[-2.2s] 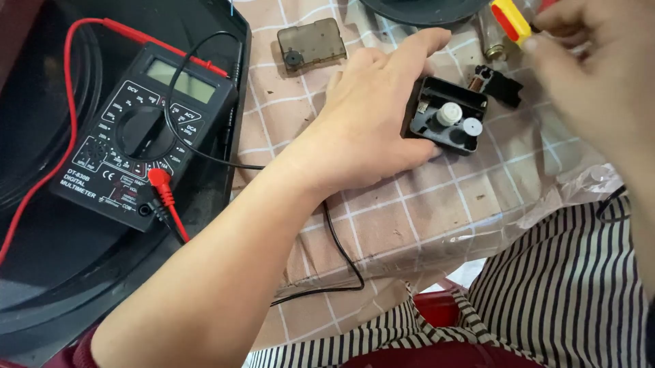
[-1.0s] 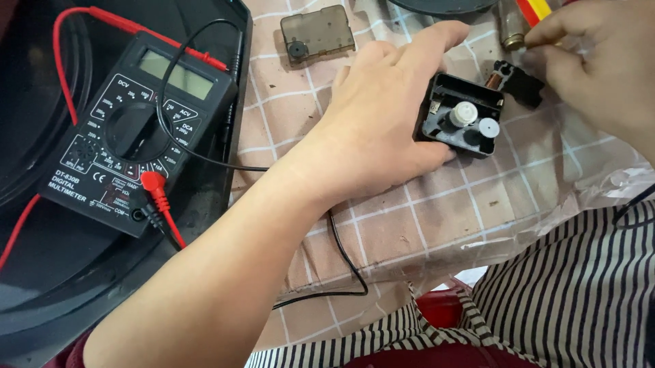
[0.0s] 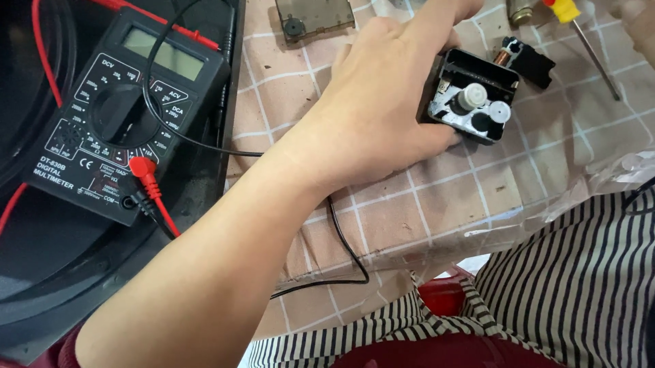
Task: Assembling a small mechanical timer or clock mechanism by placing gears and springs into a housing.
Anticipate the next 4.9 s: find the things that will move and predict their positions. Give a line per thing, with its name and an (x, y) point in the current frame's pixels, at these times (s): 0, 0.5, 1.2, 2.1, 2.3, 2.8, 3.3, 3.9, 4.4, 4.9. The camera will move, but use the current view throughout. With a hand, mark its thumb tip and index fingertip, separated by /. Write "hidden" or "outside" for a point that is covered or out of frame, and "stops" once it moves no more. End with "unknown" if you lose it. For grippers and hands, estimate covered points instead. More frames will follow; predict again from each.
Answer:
black clock housing with gears: (472, 97) (472, 103) (472, 102) (469, 103) (469, 104) (475, 99) (485, 99) (496, 94) stops
copper coil assembly on black plate: (525, 61) (522, 63) (532, 54) (475, 87) (473, 88) (534, 42) (563, 44) (584, 29) (588, 27) (579, 31)
left hand: (433, 122)/(480, 17) (440, 132)/(481, 22) (439, 130)/(483, 18) (437, 131)/(480, 16) (441, 129)/(482, 16) (448, 127)/(476, 20) (470, 136)/(465, 27) (487, 135)/outside (488, 134)/(475, 4) (492, 134)/(467, 32)
right hand: (615, 12)/(623, 20) (554, 67)/(553, 36) (545, 77)/(544, 38) (498, 106)/(497, 71) (497, 105)/(494, 72) (556, 65)/(535, 47) (584, 49)/(543, 44) (603, 37)/(554, 38) (608, 39)/(554, 32) (607, 42)/(574, 20)

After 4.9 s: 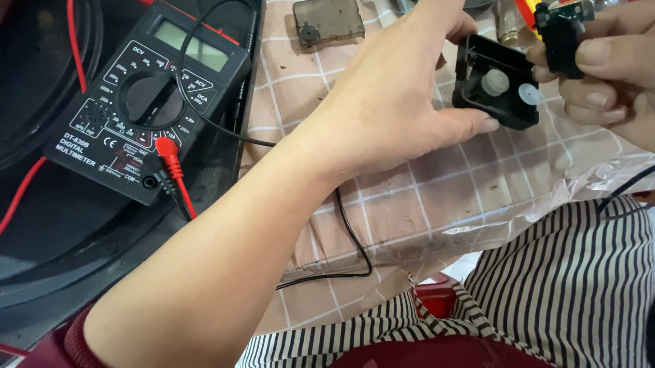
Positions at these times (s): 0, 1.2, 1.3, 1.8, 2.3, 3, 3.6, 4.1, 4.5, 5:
black clock housing with gears: (496, 82) (473, 103) (475, 103) (485, 95) (485, 95) (485, 95) (485, 95) (485, 95) (471, 94) (474, 92)
copper coil assembly on black plate: (561, 37) (542, 31) (543, 33) (542, 31) (539, 34) (537, 39) (526, 45) (476, 86) (467, 85) (471, 84)
left hand: (489, 125)/(469, 33) (470, 145)/(475, 36) (487, 138)/(476, 43) (478, 111)/(468, 81) (481, 108)/(458, 91) (474, 103)/(462, 92) (434, 40)/(441, 29) (417, 64)/(412, 92) (423, 70)/(410, 100) (429, 70)/(416, 102)
right hand: (580, 57)/(552, 38) (541, 48)/(537, 25) (541, 51)/(532, 26) (534, 52)/(516, 35) (535, 52)/(522, 46) (535, 52)/(525, 31) (531, 66)/(535, 34) (493, 102)/(488, 71) (487, 97)/(482, 67) (489, 97)/(485, 69)

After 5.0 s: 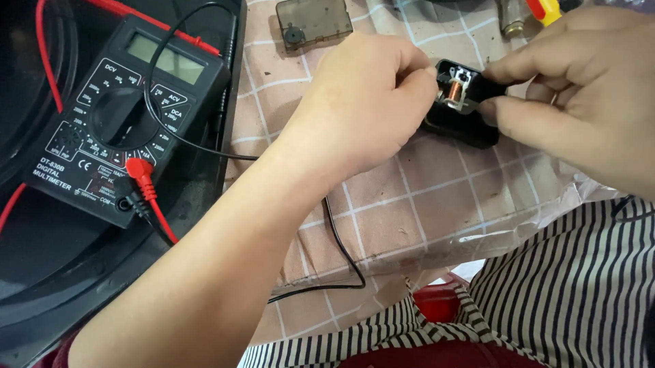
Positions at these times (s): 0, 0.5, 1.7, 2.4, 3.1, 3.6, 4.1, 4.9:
black clock housing with gears: (463, 106) (463, 108) (458, 115) (461, 114) (462, 111) (473, 93) (468, 86) (471, 76)
copper coil assembly on black plate: (467, 88) (467, 89) (460, 91) (467, 91) (490, 63) (536, 28) (522, 29) (491, 57)
left hand: (417, 77)/(404, 113) (434, 80)/(414, 118) (424, 62)/(404, 108) (454, 93)/(407, 108) (463, 154)/(473, 7) (475, 132)/(453, 52) (466, 114)/(460, 53) (482, 108)/(478, 23)
right hand: (487, 102)/(482, 72) (488, 103)/(482, 74) (485, 104)/(477, 88) (487, 103)/(479, 81) (513, 83)/(503, 52) (556, 48)/(547, 39) (548, 54)/(547, 22) (519, 75)/(509, 38)

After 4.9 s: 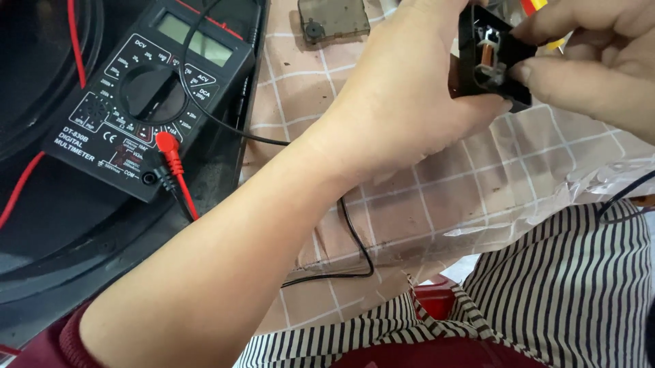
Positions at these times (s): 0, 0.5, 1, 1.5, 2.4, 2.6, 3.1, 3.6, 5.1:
black clock housing with gears: (494, 59) (496, 47) (485, 57) (485, 62) (481, 66) (481, 65) (508, 44) (499, 62) (485, 81)
copper coil assembly on black plate: (498, 55) (496, 50) (488, 49) (486, 51) (483, 62) (487, 65) (503, 56) (488, 60) (476, 62)
left hand: (498, 94)/(499, 15) (527, 68)/outside (481, 60)/(463, 47) (477, 64)/(461, 60) (473, 75)/(456, 58) (477, 79)/(489, 33) (516, 69)/(503, 29) (493, 64)/(482, 56) (490, 69)/(494, 19)
right hand: (524, 72)/(515, 39) (525, 75)/(512, 40) (508, 81)/(510, 34) (504, 83)/(509, 32) (512, 78)/(511, 52) (510, 80)/(522, 54) (535, 68)/(542, 56) (583, 105)/(583, 60) (507, 56)/(502, 82)

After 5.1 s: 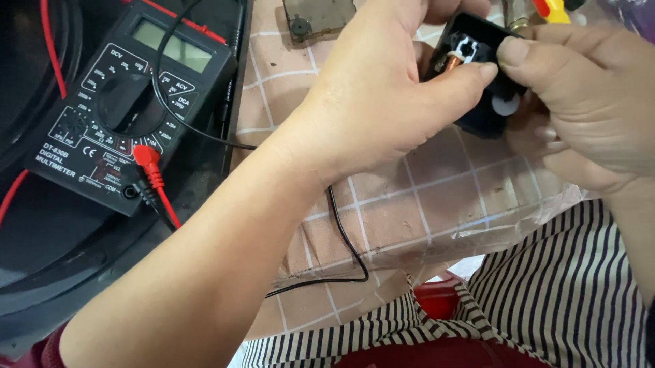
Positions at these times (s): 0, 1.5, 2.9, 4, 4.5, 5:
black clock housing with gears: (481, 76) (551, 30) (550, 25) (548, 27) (551, 31) (544, 36)
left hand: (482, 65)/(486, 9) (496, 40)/(489, 19) (499, 20)/outside (497, 23)/(493, 4) (496, 31)/(481, 20) (492, 36)/(479, 15)
right hand: (506, 47)/(501, 75) outside outside outside outside outside

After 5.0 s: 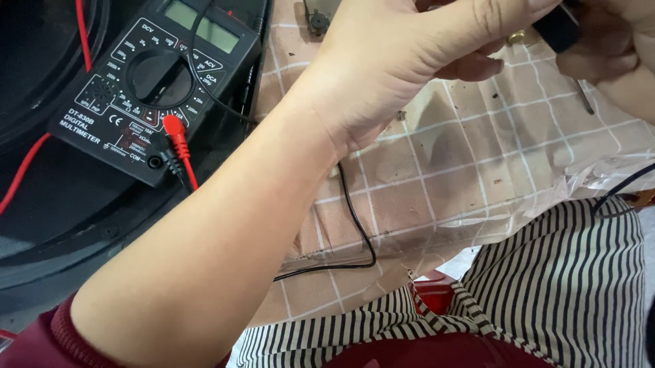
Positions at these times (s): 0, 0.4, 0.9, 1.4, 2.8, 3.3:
black clock housing with gears: (556, 26) (554, 34) (520, 37) (495, 36) (470, 65) (514, 45)
copper coil assembly on black plate: hidden hidden hidden (494, 11) (476, 50) (501, 24)
left hand: outside (543, 1)/(504, 4) (536, 21)/outside (525, 17)/outside (476, 56)/(508, 21) (515, 27)/(525, 2)
right hand: outside (534, 3)/(535, 18) (519, 26)/(532, 11) (491, 34)/(513, 25) (467, 72)/(502, 56) (542, 45)/(569, 21)

